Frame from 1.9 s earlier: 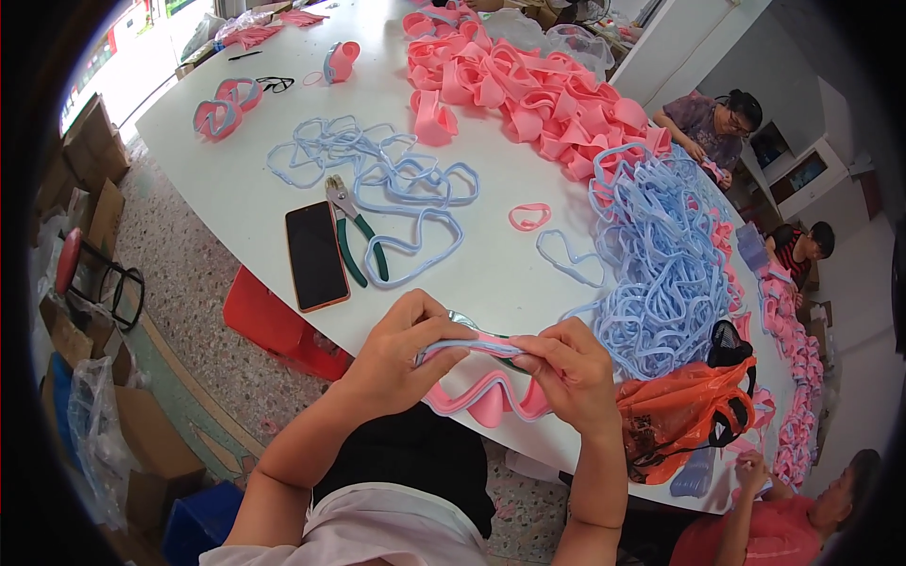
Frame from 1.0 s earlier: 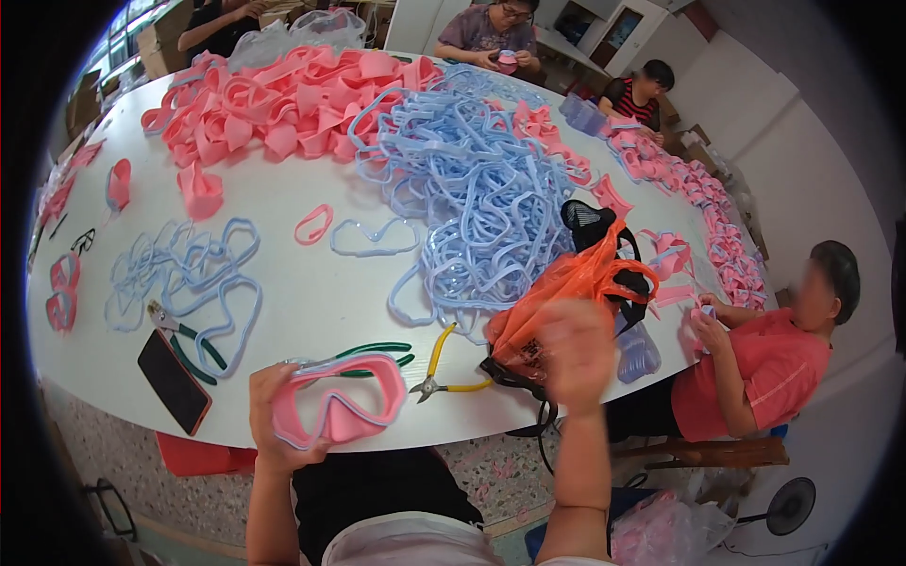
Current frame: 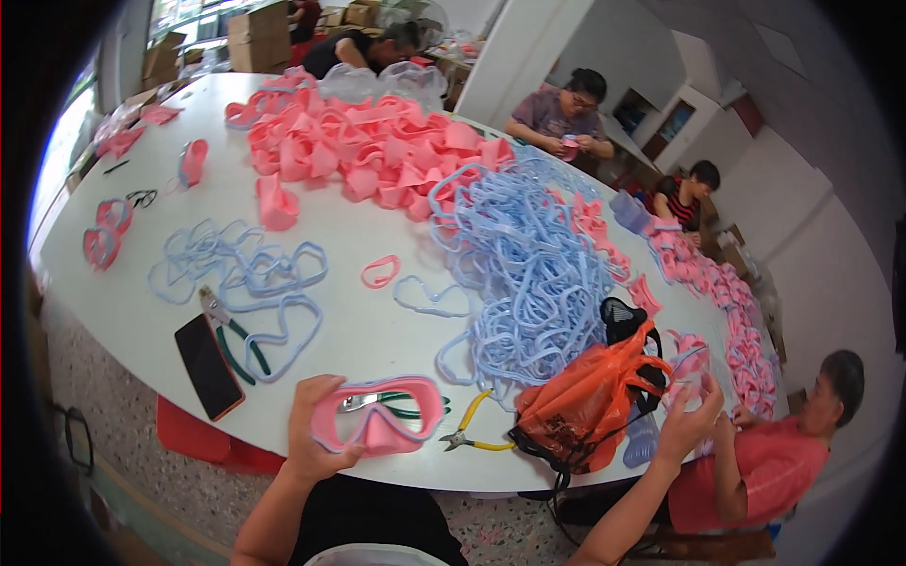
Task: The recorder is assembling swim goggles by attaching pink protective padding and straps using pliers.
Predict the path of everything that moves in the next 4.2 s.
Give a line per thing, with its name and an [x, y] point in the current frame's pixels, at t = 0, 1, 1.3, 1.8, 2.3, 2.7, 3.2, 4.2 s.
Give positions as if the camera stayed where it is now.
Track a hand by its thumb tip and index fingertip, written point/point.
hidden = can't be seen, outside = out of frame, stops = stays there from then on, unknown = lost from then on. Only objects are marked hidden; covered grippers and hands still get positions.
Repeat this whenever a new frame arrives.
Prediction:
pink goggle mask with blue frame: [377, 416] [392, 416] [395, 421] [400, 426] [396, 430] [405, 446] [376, 401] [382, 382]
clear goggle lens: [689, 379] [375, 430] [377, 435] [384, 434] [381, 428] [399, 433] [373, 389] [374, 368]
left hand: [367, 444]/[337, 382] [403, 449]/[354, 399] [404, 455]/[364, 417] unknown
right hand: [686, 389]/[703, 377] [421, 421]/[397, 398] [423, 426]/[397, 402] [438, 429]/[406, 414] [425, 434]/[401, 416] [422, 426]/[410, 398] [402, 390]/[401, 373] [411, 368]/[409, 348]

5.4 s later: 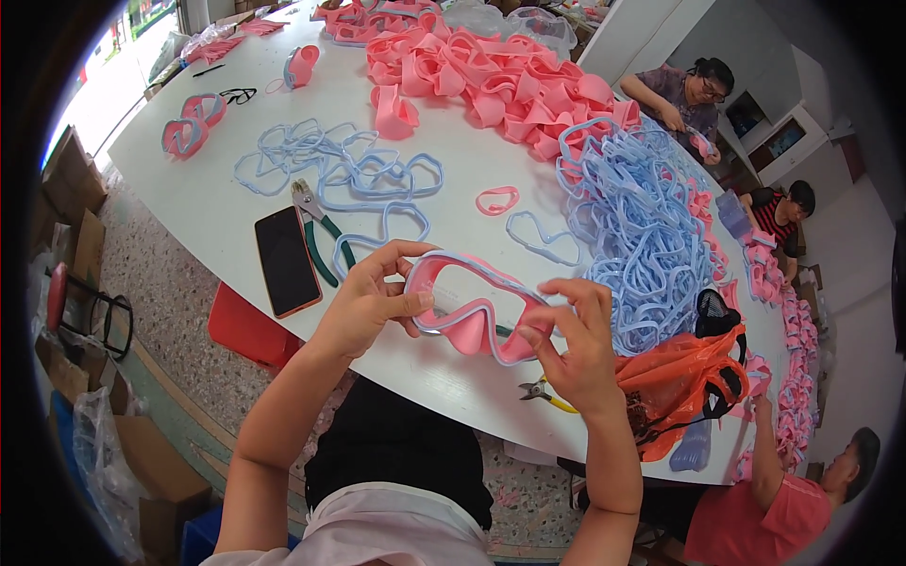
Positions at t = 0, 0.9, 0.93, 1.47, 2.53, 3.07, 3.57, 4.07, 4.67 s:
pink goggle mask with blue frame: [477, 307] [453, 372] [450, 372] [410, 346] [435, 378] [434, 362] [429, 364] [374, 321] [373, 323]
clear goggle lens: [477, 291] [455, 358] [452, 357] [413, 334] [428, 372] hidden hidden hidden hidden
light blue goggle retaining ring: [542, 238] [542, 238] [542, 238] [531, 235] [428, 378] [437, 359] [426, 355] [374, 318] [371, 324]
green-handled pliers: [495, 331] [495, 331] [495, 331] [495, 331] [495, 331] [495, 331] [495, 331] [486, 331] [487, 300]
left hand: [430, 295]/[430, 250] [428, 410]/[442, 329] [425, 409]/[437, 331] [396, 380]/[370, 310] [438, 429]/[407, 361] [434, 395]/[433, 334] [415, 365]/[425, 339] [344, 332]/[343, 309] [350, 338]/[349, 310]
right hand: [528, 329]/[532, 306] [511, 361]/[503, 342] [508, 361]/[499, 343] [549, 255]/[547, 245] [461, 358]/[451, 333] [467, 371]/[452, 337] [460, 366]/[451, 334] [506, 346]/[503, 323] [534, 298]/[510, 260]

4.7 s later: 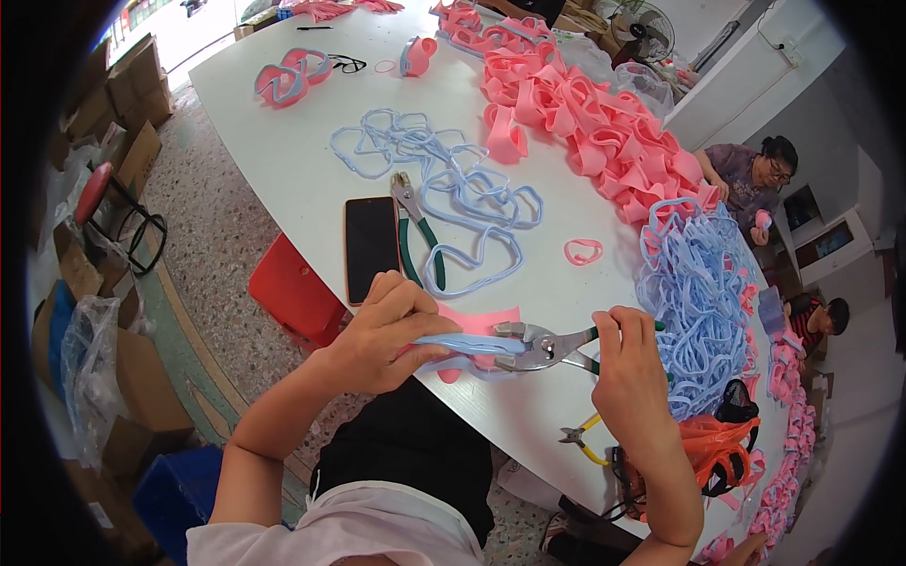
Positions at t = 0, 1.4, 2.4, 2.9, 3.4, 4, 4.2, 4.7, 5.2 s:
pink goggle mask with blue frame: [470, 344] [481, 350] [497, 330] [492, 309] [494, 312] [500, 308] [482, 313] [439, 245] [425, 254]
clear goggle lens: hidden hidden [502, 326] [500, 302] [502, 305] [466, 270] [454, 259] [426, 232] [407, 238]
light blue goggle retaining ring: [467, 344] [472, 347] [504, 318] [495, 294] [498, 300] [483, 302] [464, 312] [425, 248] [410, 257]
green-handled pliers: [569, 347] [564, 341] [606, 314] [594, 337] [597, 339] [597, 315] [592, 307] [560, 315] [537, 335]
left hand: [440, 351]/[451, 326] [452, 354]/[460, 331] [486, 332]/[502, 307] [473, 294]/[483, 254] [480, 306]/[497, 265] [496, 303]/[500, 262] [487, 301]/[485, 265] [395, 225]/[393, 206] [378, 250]/[367, 223]
right hand: [611, 356]/[603, 319] [608, 335]/[605, 313] [653, 315]/[653, 293] [628, 366]/[621, 328] [635, 355]/[636, 343] [636, 337]/[631, 317] [631, 331]/[624, 310] [606, 343]/[595, 308] [581, 361]/[574, 323]

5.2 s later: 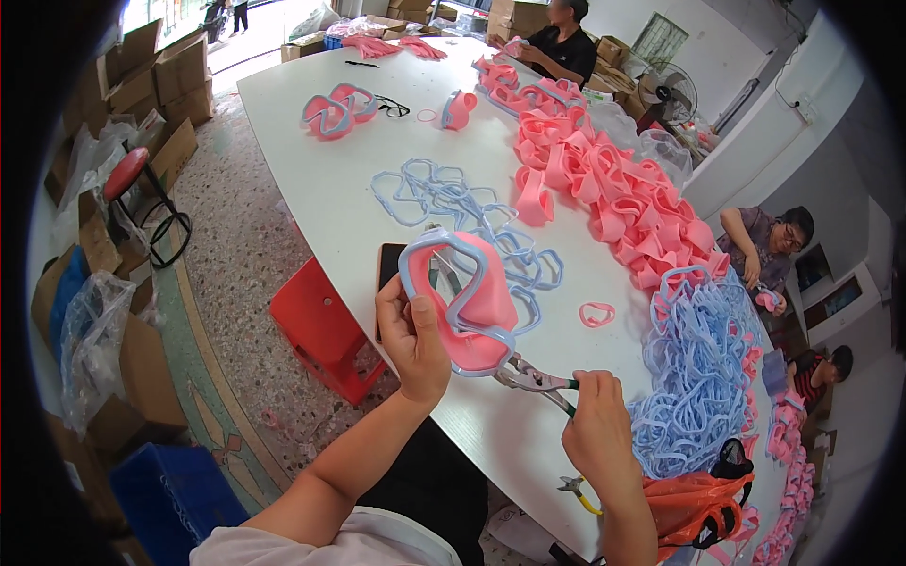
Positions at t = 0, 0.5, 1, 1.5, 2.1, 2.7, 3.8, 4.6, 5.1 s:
pink goggle mask with blue frame: [459, 303] [457, 302] [456, 303] [443, 292] [483, 318] [496, 328] [515, 328] [512, 331] [472, 320]
clear goggle lens: [444, 286] [445, 284] [445, 285] [428, 278] [471, 313] [484, 313] hidden [498, 324] [454, 312]
light blue goggle retaining ring: [449, 304] [448, 303] [449, 304] [433, 294] [473, 319] [489, 329] [511, 330] [506, 335] [465, 327]
green-handled pliers: [548, 385] [547, 384] [550, 379] [556, 379] [528, 402] [521, 407] stops
left hand: [419, 293]/[409, 267] [423, 301]/[408, 274] [428, 312]/[404, 283] [401, 280]/[398, 265] [442, 288]/[448, 279] [465, 321]/[450, 293] [500, 320]/[483, 297] [496, 349]/[464, 320] [459, 337]/[428, 304]
right hand: [586, 412]/[583, 376] [580, 406]/[582, 394] [586, 404]/[587, 385] [583, 410]/[587, 392] [550, 420]/[563, 394] [517, 391]/[541, 383] [543, 377]/[558, 367] [553, 368]/[558, 362] [521, 368]/[537, 359]

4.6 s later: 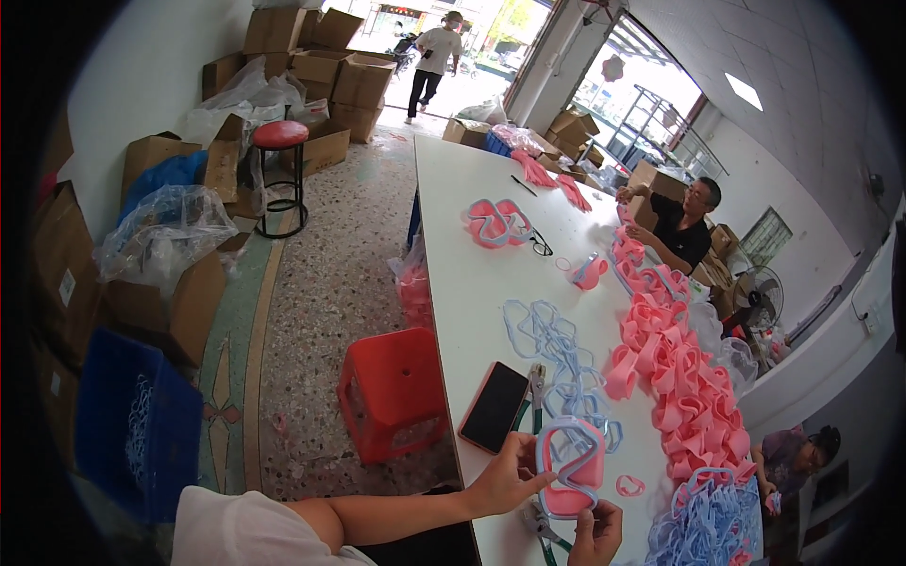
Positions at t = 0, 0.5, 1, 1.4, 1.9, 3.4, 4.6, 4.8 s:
pink goggle mask with blue frame: [571, 467] [551, 447] [541, 448] [543, 450] [540, 450] [574, 504] [579, 516] [577, 522]
clear goggle lens: [562, 458] [540, 436] [531, 436] [533, 437] [527, 435] hidden hidden hidden
light blue goggle retaining ring: [565, 468] [543, 450] [533, 451] [533, 456] [530, 455] [569, 509] [575, 520] [574, 525]
left hand: [554, 476]/[537, 445] [535, 456]/[519, 422] [528, 459]/[510, 419] [527, 464]/[510, 416] [527, 465]/[513, 414] [549, 519]/[561, 496] [559, 522]/[565, 500] [558, 527]/[564, 506]
right hand: [588, 505]/[592, 503] [570, 496]/[584, 494] [561, 498]/[576, 497] [561, 502]/[579, 500] [557, 504]/[574, 499] [556, 540]/[571, 492] [562, 556]/[572, 526] [564, 556]/[573, 525]

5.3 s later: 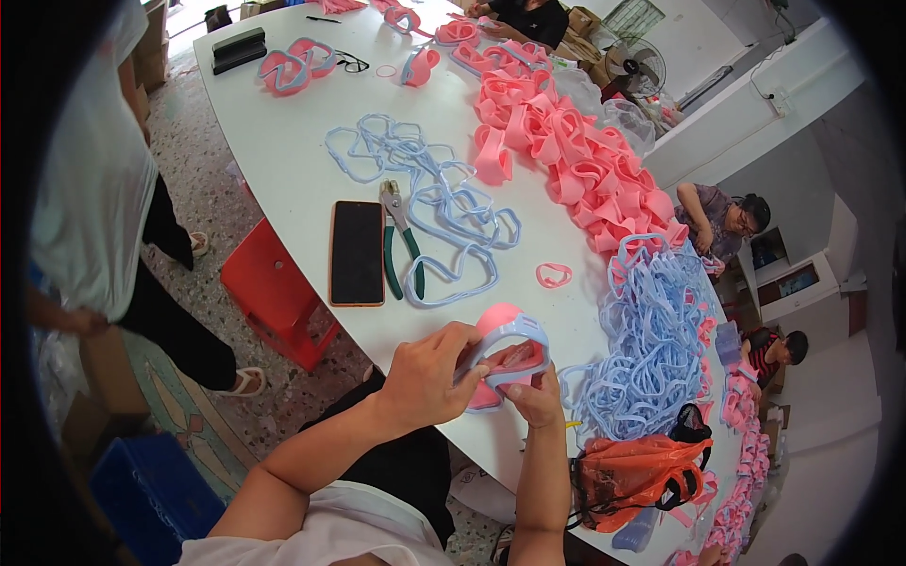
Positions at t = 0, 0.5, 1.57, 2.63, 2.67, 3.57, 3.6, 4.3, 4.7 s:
pink goggle mask with blue frame: [505, 354] [508, 346] [505, 355] [482, 334] [483, 333] [464, 319] [466, 321] [476, 324] [476, 327]
clear goggle lens: hidden hidden [497, 345] [479, 319] [479, 318] [458, 305] [460, 306] [468, 322] [468, 323]
light blue goggle retaining ring: [503, 355] [508, 347] [498, 358] [476, 336] [477, 336] [458, 321] [460, 322] [471, 329] [471, 331]
left hand: [485, 367]/[476, 343] [491, 362]/[481, 336] [493, 376]/[474, 330] [473, 347]/[454, 306] [473, 347]/[454, 306] [458, 329]/[433, 297] [460, 331]/[435, 298] [465, 350]/[448, 317] [467, 347]/[449, 316]
right hand: [506, 391]/[506, 354] [493, 377]/[512, 343] [537, 402]/[544, 340] [528, 387]/[549, 343] [525, 392]/[541, 349] [546, 425]/[527, 386] [548, 423]/[530, 381] [544, 417]/[537, 376] [550, 411]/[545, 382]

